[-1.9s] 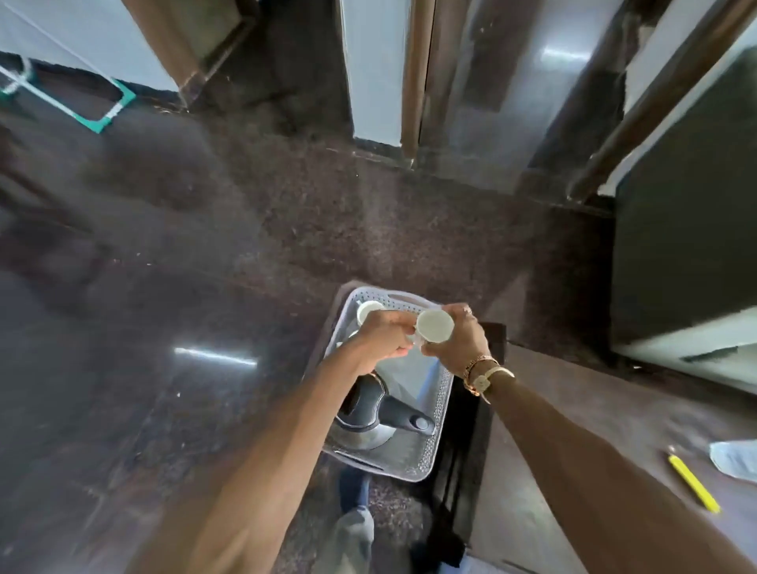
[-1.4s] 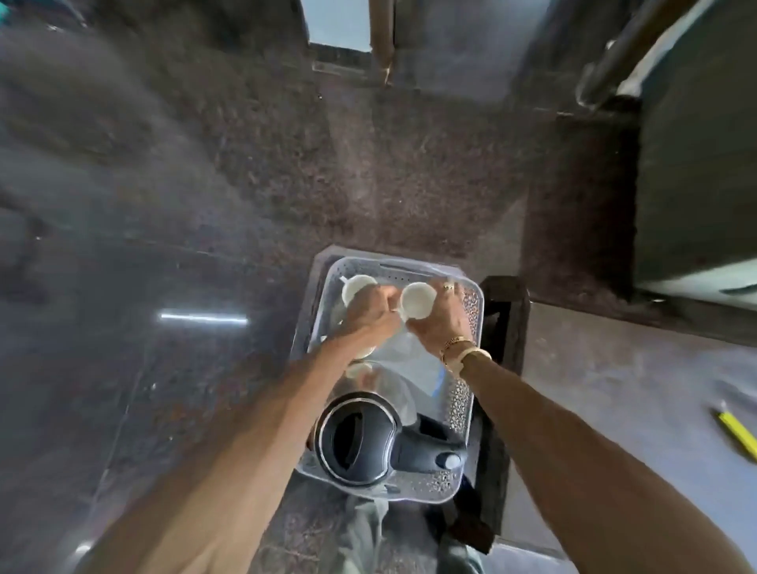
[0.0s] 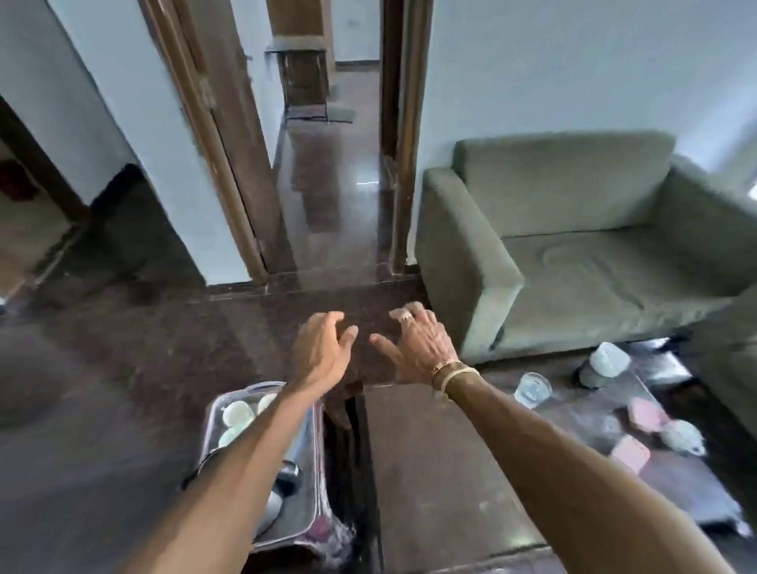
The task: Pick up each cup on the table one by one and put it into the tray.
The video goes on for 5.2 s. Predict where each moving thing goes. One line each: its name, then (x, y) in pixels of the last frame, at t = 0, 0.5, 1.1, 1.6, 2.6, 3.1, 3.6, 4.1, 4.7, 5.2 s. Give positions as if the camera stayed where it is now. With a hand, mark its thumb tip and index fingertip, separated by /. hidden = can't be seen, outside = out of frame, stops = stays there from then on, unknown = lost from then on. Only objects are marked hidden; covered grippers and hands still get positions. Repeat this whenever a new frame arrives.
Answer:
left hand: (352, 328)/(341, 317) (512, 320)/(491, 303) outside outside outside outside outside outside/(755, 370) (698, 433)/(681, 428) (683, 434)/(682, 431)
right hand: (371, 336)/(391, 314) (564, 353)/(593, 336) outside outside outside outside outside outside (722, 413)/(714, 417) (690, 423)/(681, 431)

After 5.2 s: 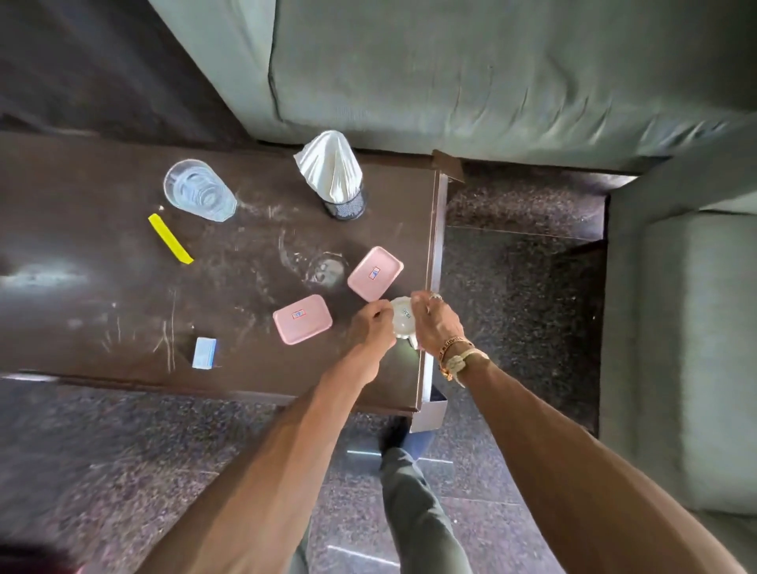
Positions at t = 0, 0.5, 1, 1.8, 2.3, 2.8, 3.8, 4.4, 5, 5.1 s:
white cup: (403, 317) (386, 254) outside hidden hidden outside outside outside outside outside
left hand: (389, 310)/(397, 306) (379, 226)/(354, 240) outside unknown
right hand: (418, 298)/(411, 303) (393, 212)/(398, 219) outside unknown

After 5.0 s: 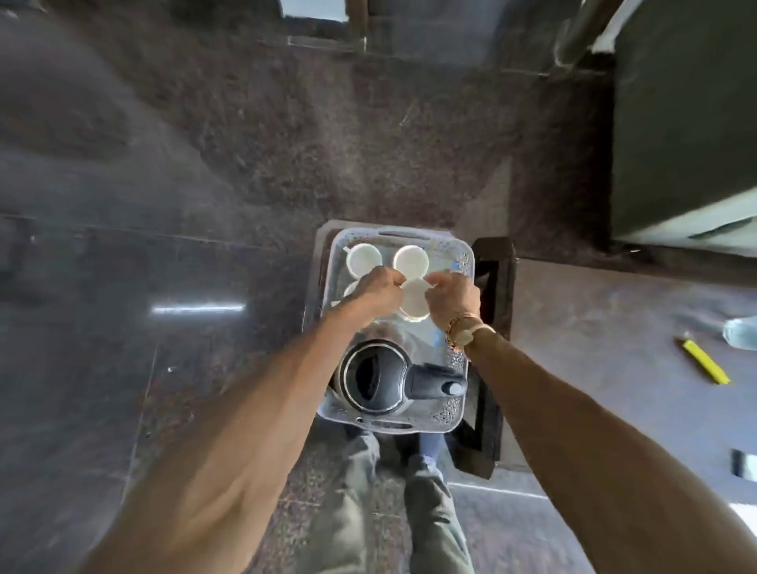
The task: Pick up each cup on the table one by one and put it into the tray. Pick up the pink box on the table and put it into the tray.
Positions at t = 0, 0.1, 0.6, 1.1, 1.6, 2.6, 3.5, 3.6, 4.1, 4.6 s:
left hand: (409, 300)/(413, 296) (410, 300)/(413, 296) (398, 293)/(406, 287) (421, 252)/(426, 258) outside unknown
right hand: (436, 291)/(422, 278) (433, 298)/(419, 286) (427, 302)/(417, 293) (457, 265)/(459, 269) outside unknown

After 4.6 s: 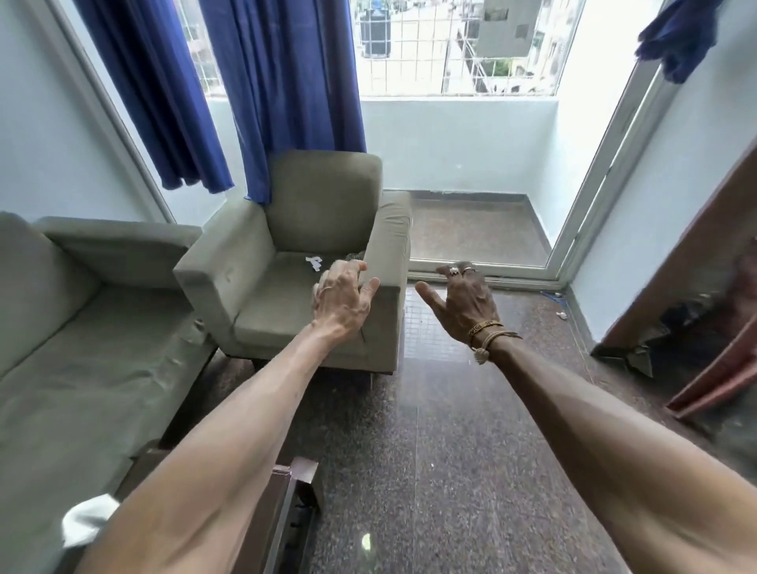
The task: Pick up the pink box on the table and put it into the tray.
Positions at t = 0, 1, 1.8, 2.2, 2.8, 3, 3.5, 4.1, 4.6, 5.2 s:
left hand: (376, 280)/(363, 265) (229, 253)/(204, 239) outside outside outside outside (45, 521)/(16, 534) (52, 544)/(26, 559) (69, 568)/outside (108, 557)/(99, 563)
right hand: (421, 284)/(441, 271) (271, 221)/(283, 199) outside outside outside (10, 422)/(15, 387) (75, 445)/(84, 416) (64, 474)/(78, 451) (70, 513)/(89, 487) (105, 510)/(121, 488)

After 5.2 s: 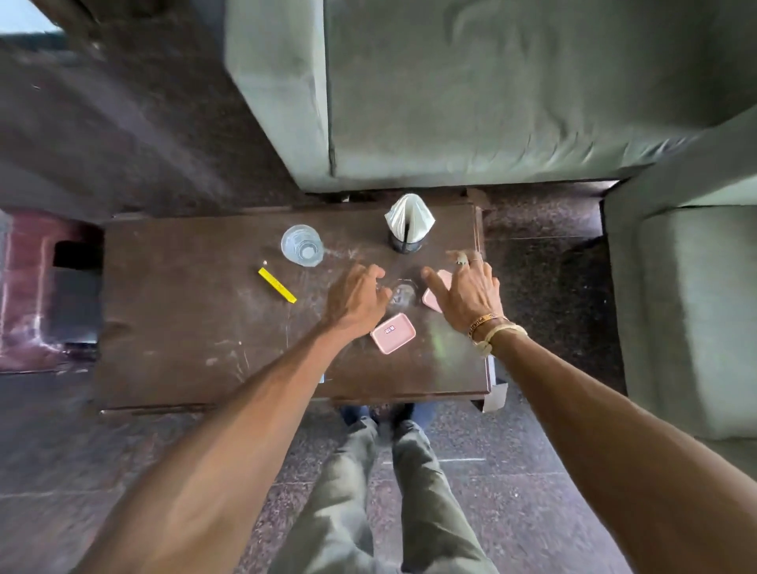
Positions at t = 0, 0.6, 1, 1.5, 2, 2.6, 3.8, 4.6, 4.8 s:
pink box: (393, 333) (393, 333) (394, 333) (387, 317) (260, 319) outside outside outside outside
left hand: (386, 289)/(380, 276) (384, 317)/(374, 304) (381, 330)/(376, 319) (367, 317)/(374, 310) (230, 336)/(238, 322) outside outside outside outside
right hand: (426, 268)/(448, 256) (416, 303)/(423, 298) (409, 325)/(411, 321) (407, 309)/(398, 302) (287, 296)/(271, 284) outside outside outside outside

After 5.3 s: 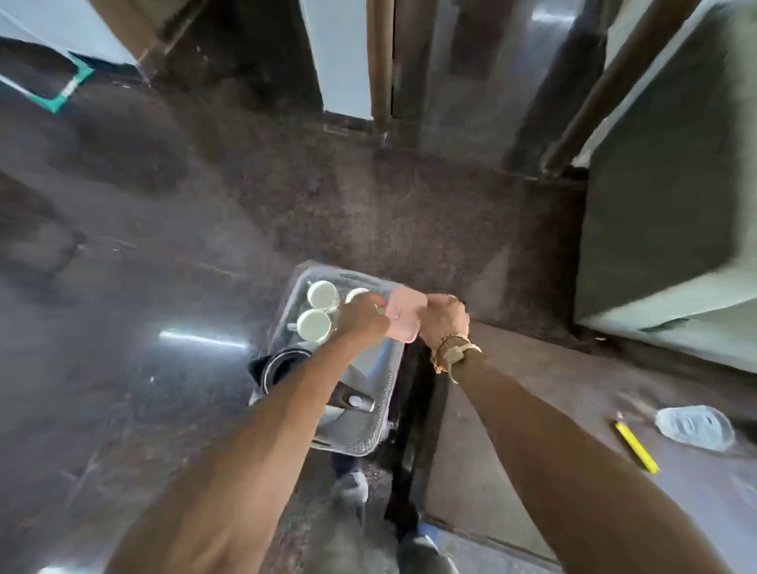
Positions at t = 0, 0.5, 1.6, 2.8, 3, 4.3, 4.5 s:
pink box: (405, 312) (393, 312) (393, 313) (374, 482) (374, 482) hidden hidden
left hand: (381, 322)/(388, 304) (373, 315)/(375, 311) (387, 319)/(385, 306) (513, 367)/(488, 291) outside/(737, 311) unknown
right hand: (420, 311)/(415, 308) (409, 308)/(404, 299) (422, 318)/(413, 310) (611, 447)/(749, 382) outside unknown

